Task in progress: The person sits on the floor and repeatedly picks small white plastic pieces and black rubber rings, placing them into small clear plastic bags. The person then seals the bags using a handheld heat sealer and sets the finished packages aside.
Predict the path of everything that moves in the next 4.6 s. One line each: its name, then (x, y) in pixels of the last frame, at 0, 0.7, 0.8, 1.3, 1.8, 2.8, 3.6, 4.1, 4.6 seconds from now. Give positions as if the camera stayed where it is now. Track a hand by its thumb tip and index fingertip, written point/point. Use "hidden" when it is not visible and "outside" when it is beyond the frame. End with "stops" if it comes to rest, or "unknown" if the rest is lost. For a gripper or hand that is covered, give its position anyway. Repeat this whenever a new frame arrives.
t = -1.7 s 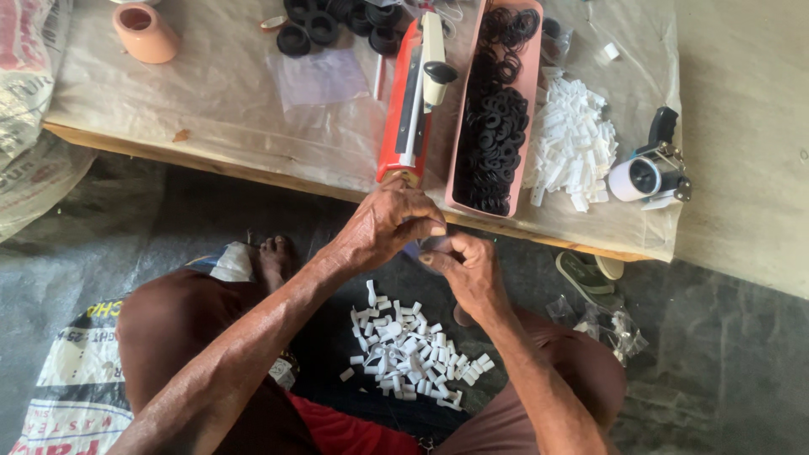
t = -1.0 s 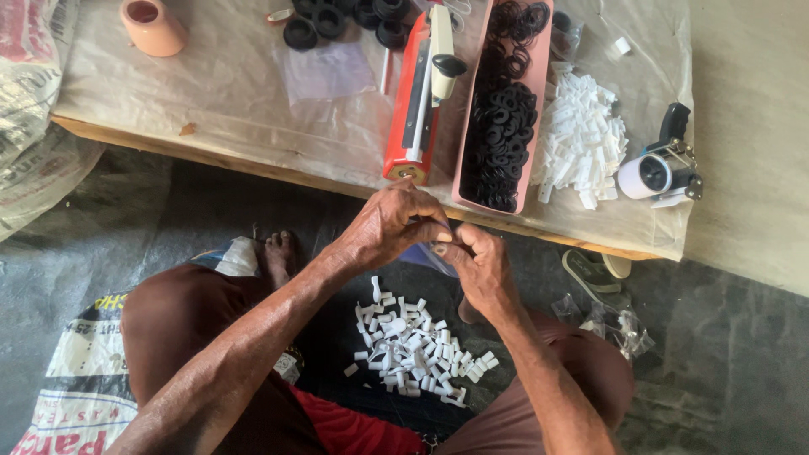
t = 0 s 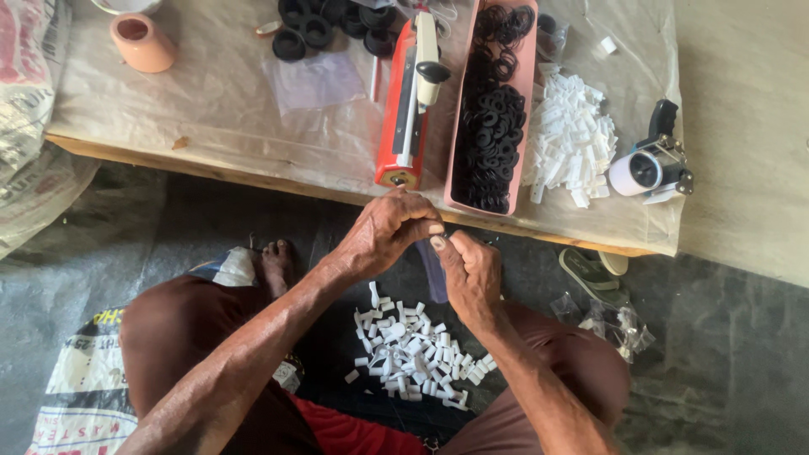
small clear plastic bag: (434, 268) (429, 259) (429, 261) (427, 257) (434, 254) (457, 237) (466, 226) (444, 241) (451, 233)
left hand: (437, 229)/(434, 224) (439, 231)/(434, 225) (440, 230)/(434, 223) (434, 223)/(431, 216) (431, 216)/(413, 215) (450, 244)/(447, 238) (441, 241)/(444, 228) (440, 224)/(427, 237) (443, 227)/(437, 236)
right hand: (436, 240)/(448, 258) (427, 246)/(434, 250) (429, 244)/(439, 253) (427, 259)/(427, 264) (438, 234)/(457, 254) (454, 229)/(454, 241) (456, 225)/(454, 232) (453, 237)/(447, 242) (447, 235)/(446, 243)

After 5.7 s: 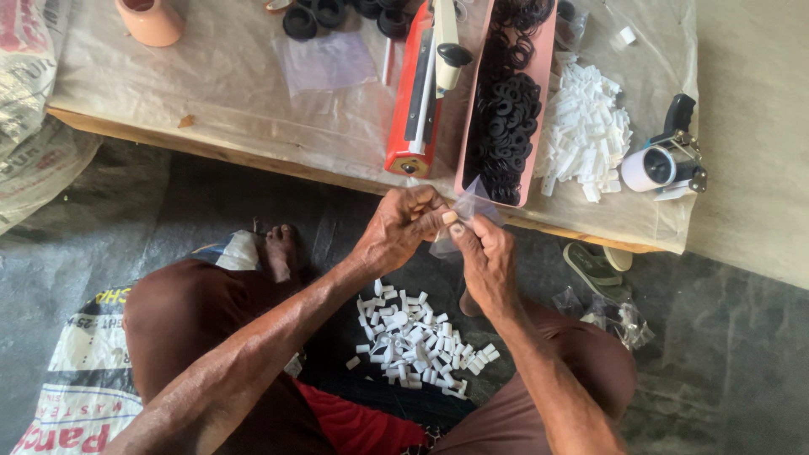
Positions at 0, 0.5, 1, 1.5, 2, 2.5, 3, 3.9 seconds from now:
small clear plastic bag: (465, 217) (461, 218) (469, 209) (471, 194) (457, 244) (463, 243) (468, 252) (454, 231)
left hand: (452, 212)/(444, 223) (451, 222)/(444, 216) (457, 224)/(450, 218) (439, 210)/(445, 209) (438, 229)/(436, 231) (447, 235)/(433, 231) (446, 225)/(450, 223) (449, 230)/(429, 227)
right hand: (455, 225)/(453, 230) (459, 228)/(454, 228) (458, 224)/(460, 228) (442, 232)/(454, 216) (466, 216)/(466, 208) (489, 199)/(470, 208) (474, 211)/(465, 216) (484, 207)/(470, 216)

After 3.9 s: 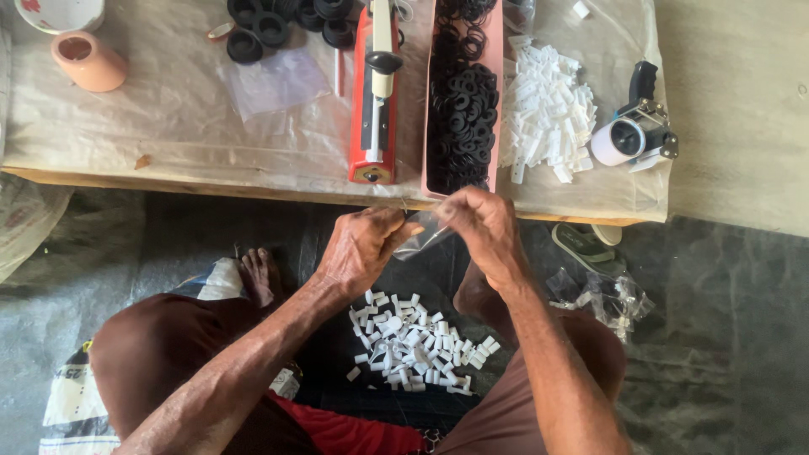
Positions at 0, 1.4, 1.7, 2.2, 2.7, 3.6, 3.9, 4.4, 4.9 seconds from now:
small clear plastic bag: (423, 234) (434, 230) (404, 231) (389, 250) (380, 307) (385, 309) (386, 301) (388, 312) (384, 306)
left hand: (418, 233)/(398, 232) (415, 236)/(415, 229) (394, 221)/(393, 217) (381, 227)/(381, 218) (369, 295)/(372, 281) (383, 300)/(379, 290) (384, 291)/(381, 279) stops
right hand: (449, 206)/(440, 215) (444, 209)/(440, 212) (483, 211)/(468, 195) (471, 256)/(472, 246) (424, 313)/(429, 277) (416, 298)/(409, 293) (406, 294)/(416, 297) (398, 300)/(395, 291) (409, 296)/(411, 302)

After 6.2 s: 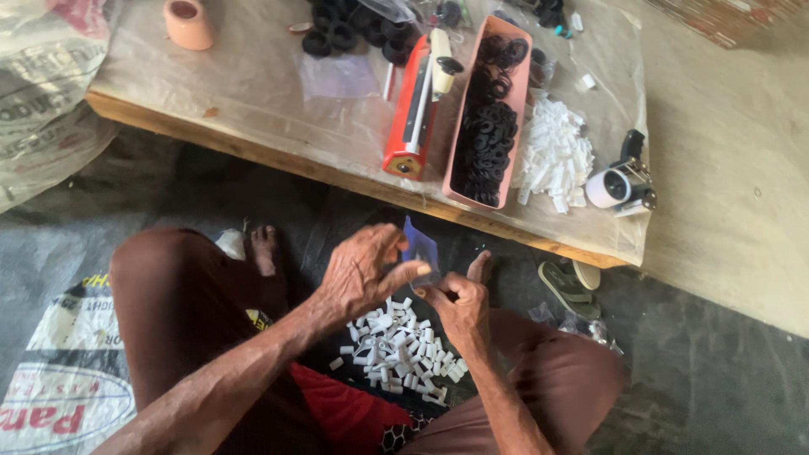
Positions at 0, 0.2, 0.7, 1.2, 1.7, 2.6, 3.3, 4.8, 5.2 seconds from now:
small clear plastic bag: (420, 253) (414, 249) (426, 271) (428, 269) (432, 252) (399, 277) (398, 293) hidden hidden
bunch of black rubber rings: hidden hidden hidden hidden hidden hidden hidden (487, 196) (522, 176)
left hand: (423, 271)/(401, 246) (428, 278)/(411, 263) (417, 269)/(413, 266) (414, 276)/(409, 264) (401, 277)/(411, 266) (389, 277)/(405, 271) (385, 282)/(395, 281) (437, 251)/(446, 238) (430, 255)/(432, 258)
right hand: (419, 289)/(431, 295) (415, 288)/(428, 292) (424, 277)/(421, 287) (432, 269)/(437, 271) (425, 267)/(427, 271) (394, 305)/(392, 296) (391, 314)/(397, 309) (485, 190)/(485, 191) (528, 167)/(528, 167)

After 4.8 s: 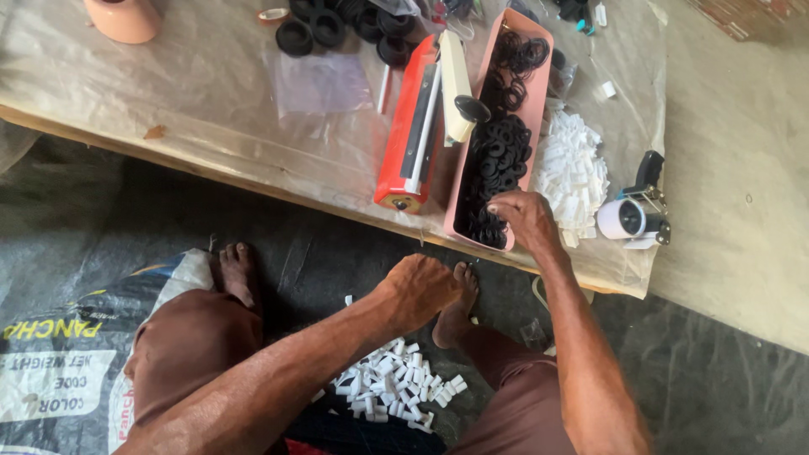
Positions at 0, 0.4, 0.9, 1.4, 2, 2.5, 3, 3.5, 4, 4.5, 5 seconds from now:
small clear plastic bag: hidden hidden hidden hidden hidden hidden (408, 261) (410, 262) (408, 264) (411, 256) (408, 302)
bunch of black rubber rings: (494, 212) (541, 202) (552, 186) (507, 154) (546, 170) (561, 111) hidden hidden hidden (559, 131) (456, 324)
left hand: (439, 291)/(449, 273) (431, 295)/(432, 297) (421, 303)/(423, 305) (416, 304)/(417, 307) (414, 304)/(416, 308) (401, 293)/(406, 294) (404, 274)/(401, 263) (406, 277)/(396, 271) (403, 274)/(394, 270) (392, 280)/(403, 257) (402, 311)/(404, 285)
right hand: (492, 205)/(491, 205) (550, 192)/(551, 194) (567, 160)/(560, 154) (506, 151)/(507, 146) (556, 143)/(551, 150) (579, 72)/(576, 83) (546, 77)/(541, 83) (533, 78)/(534, 85) (531, 84)/(533, 90) (568, 112)/(564, 122) (488, 292)/(467, 295)

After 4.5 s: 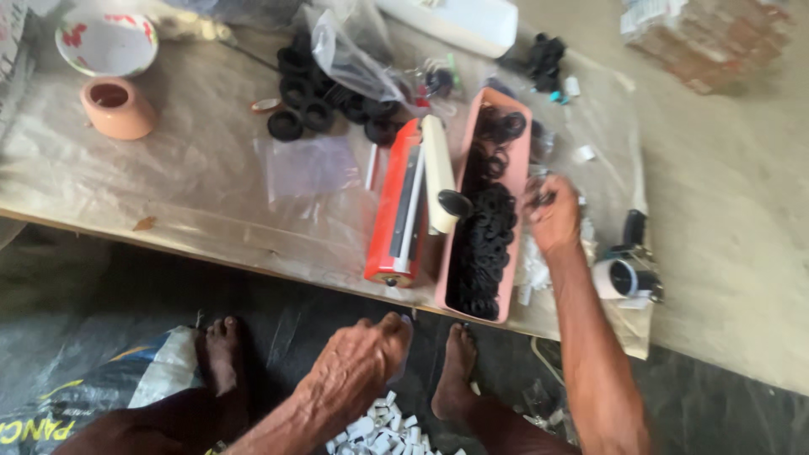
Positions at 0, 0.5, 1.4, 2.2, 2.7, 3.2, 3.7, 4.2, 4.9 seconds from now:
small clear plastic bag: (402, 339) (401, 383) hidden hidden hidden (406, 410) (397, 422) (404, 377) hidden
bunch of black rubber rings: (544, 198) (451, 407) (430, 437) (431, 440) (421, 432) (413, 408) (410, 419) hidden hidden
left hand: (383, 365)/(394, 339) (396, 392)/(397, 365) (389, 411)/(397, 404) (397, 415)/(399, 400) (387, 404)/(394, 392) (384, 396)/(389, 396) (389, 401)/(389, 404) (402, 360)/(402, 360) (409, 347)/(415, 349)
right hand: (551, 180)/(547, 190) (482, 372)/(460, 376) (443, 412)/(432, 419) (462, 409)/(437, 425) (440, 410)/(424, 419) (420, 423)/(409, 420) (421, 442)/(415, 431) (558, 293)/(564, 278) (535, 248)/(552, 233)

